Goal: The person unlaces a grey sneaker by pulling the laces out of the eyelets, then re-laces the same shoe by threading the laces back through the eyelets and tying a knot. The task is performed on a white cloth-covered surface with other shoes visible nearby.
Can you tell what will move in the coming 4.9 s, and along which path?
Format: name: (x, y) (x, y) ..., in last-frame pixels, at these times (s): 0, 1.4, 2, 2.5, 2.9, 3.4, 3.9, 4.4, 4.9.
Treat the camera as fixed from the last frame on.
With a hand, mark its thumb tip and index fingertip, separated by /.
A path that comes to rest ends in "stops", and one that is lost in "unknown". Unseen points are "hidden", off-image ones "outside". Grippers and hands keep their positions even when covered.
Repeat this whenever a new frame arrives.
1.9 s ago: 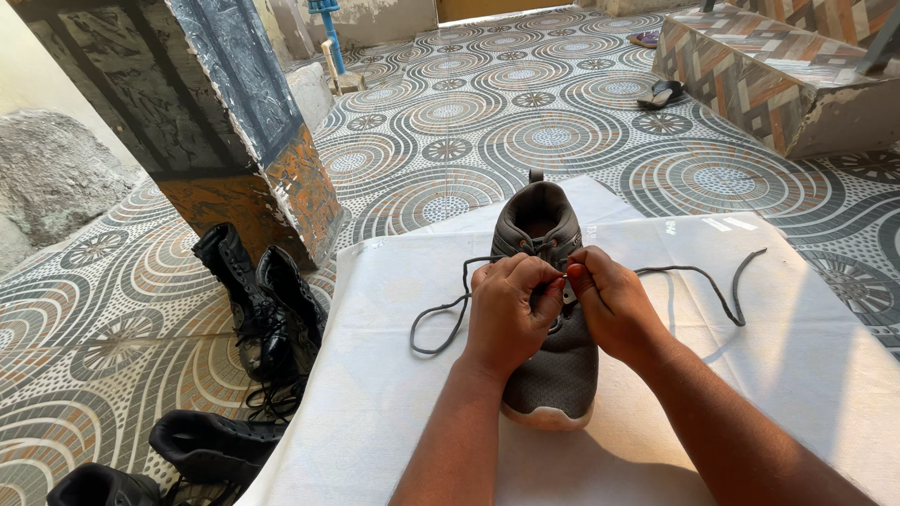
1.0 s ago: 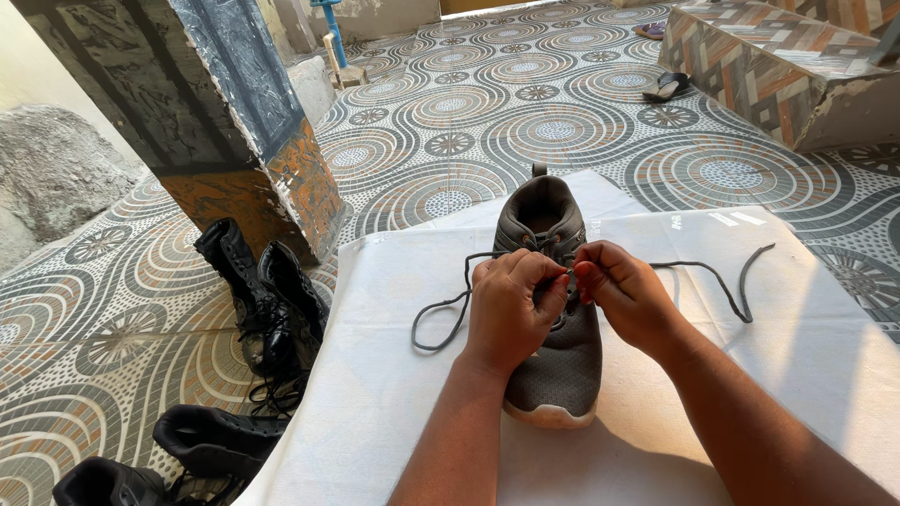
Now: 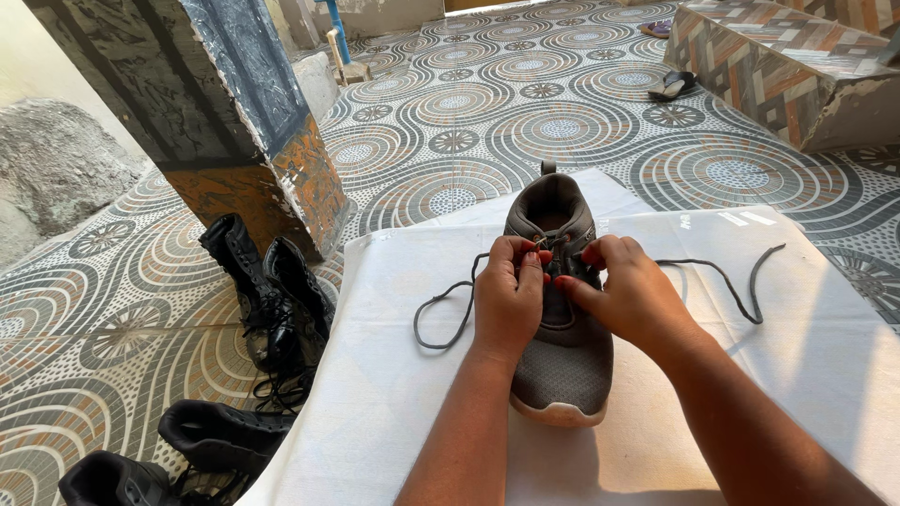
grey sneaker: (558, 302) (583, 307) stops
dark grey shoelace: (557, 257) (585, 266) (586, 267) (585, 266) (584, 262) (581, 262) (591, 262) stops
left hand: (533, 252)/(538, 251) (576, 272)/(576, 268) (583, 274)/(569, 277) (579, 271)/(566, 275) (576, 271)/(569, 268) (573, 265)/(555, 245) (579, 269)/(584, 253) (581, 271)/(581, 257) (587, 264)/(579, 261)
right hand: (559, 283)/(591, 254) (595, 265)/(590, 265) (604, 258)/(593, 262) (600, 261)/(589, 264) (605, 257)/(587, 263) (595, 265)/(591, 259) (608, 262)/(597, 255) (605, 273)/(597, 262) (615, 256)/(603, 261)

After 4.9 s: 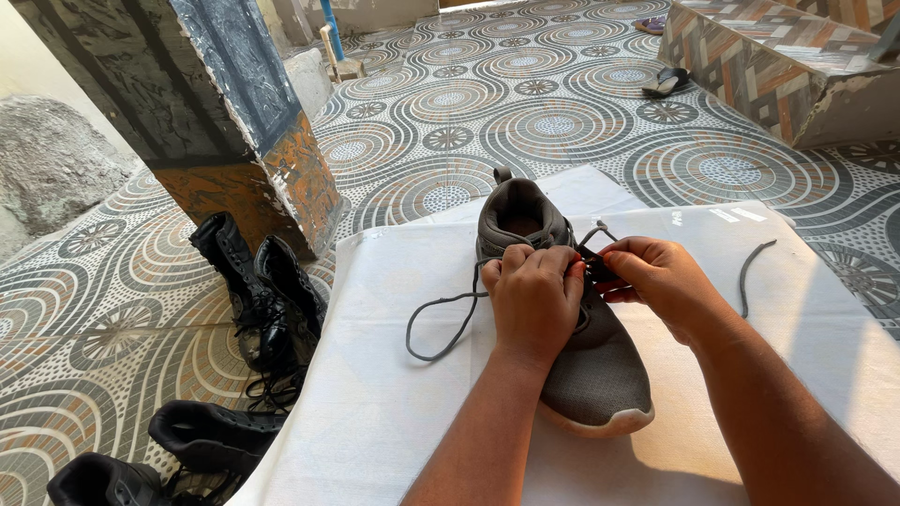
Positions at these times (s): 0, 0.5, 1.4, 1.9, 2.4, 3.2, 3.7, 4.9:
grey sneaker: (577, 312) (578, 313) (576, 309) (573, 309) (575, 310) (564, 305) (553, 303) (555, 301)
dark grey shoelace: (588, 259) (587, 260) (609, 251) (630, 264) (591, 264) (606, 266) (592, 271) (598, 264)
left hand: (581, 263)/(573, 260) (580, 262)/(574, 264) (573, 289)/(566, 261) (575, 290)/(563, 259) (582, 290)/(579, 262) (548, 312)/(476, 239) (572, 297)/(485, 233) (582, 290)/(586, 261)
right hand: (610, 255)/(598, 260) (603, 255)/(587, 257) (679, 223)/(671, 220) (751, 211)/(750, 214) (601, 272)/(596, 262) (619, 258)/(622, 237) (596, 285)/(592, 274) (594, 278)/(589, 257)

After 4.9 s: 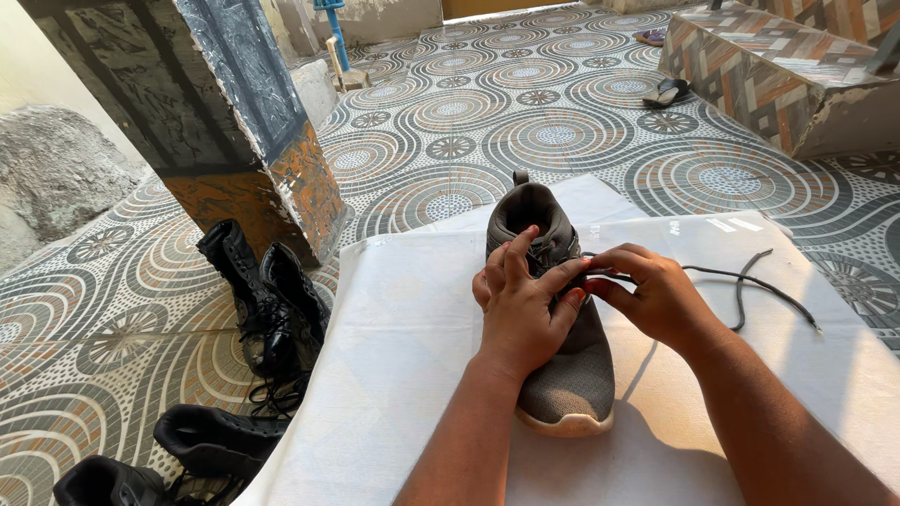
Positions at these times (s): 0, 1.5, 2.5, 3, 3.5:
dark grey shoelace: (596, 273) (604, 262) (602, 262) (609, 251) (649, 251)
left hand: (581, 298)/(585, 269) (572, 311)/(548, 248) (566, 312)/(560, 258) (567, 311)/(569, 273) (568, 311)/(568, 278)
right hand: (593, 286)/(588, 265) (623, 257)/(625, 246) (615, 270)/(617, 259) (633, 245)/(628, 230) (779, 214)/(793, 205)

